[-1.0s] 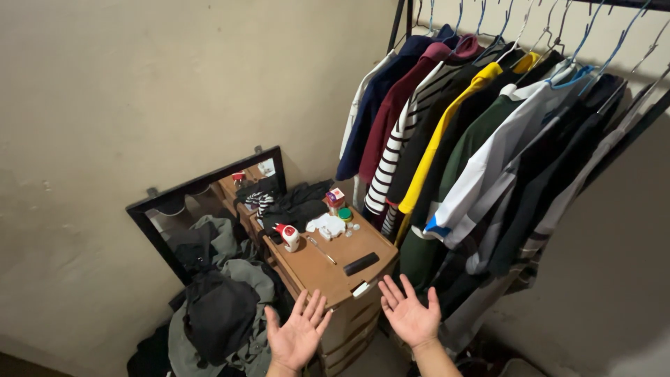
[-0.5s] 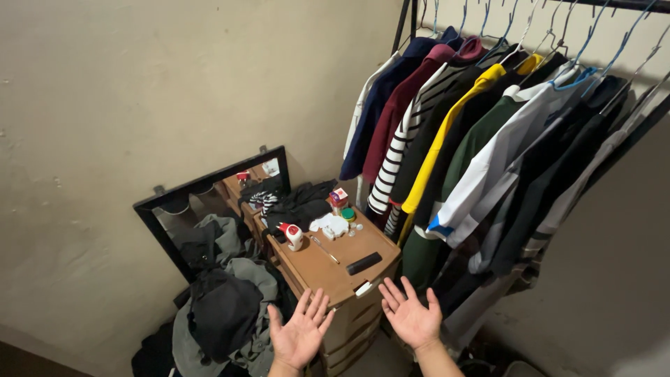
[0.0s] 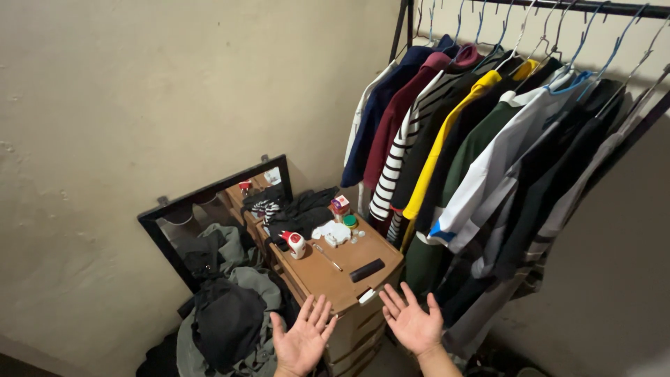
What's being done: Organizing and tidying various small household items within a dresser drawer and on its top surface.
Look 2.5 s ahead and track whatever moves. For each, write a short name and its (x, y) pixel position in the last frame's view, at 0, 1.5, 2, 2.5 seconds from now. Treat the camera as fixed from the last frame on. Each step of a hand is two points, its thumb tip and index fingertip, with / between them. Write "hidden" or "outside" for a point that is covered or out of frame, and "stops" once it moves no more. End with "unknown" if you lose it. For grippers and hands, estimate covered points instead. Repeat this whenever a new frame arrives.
left hand: (269, 312)/(314, 294) (290, 274)/(306, 278) unknown
right hand: (431, 292)/(401, 280) (425, 251)/(412, 258) unknown

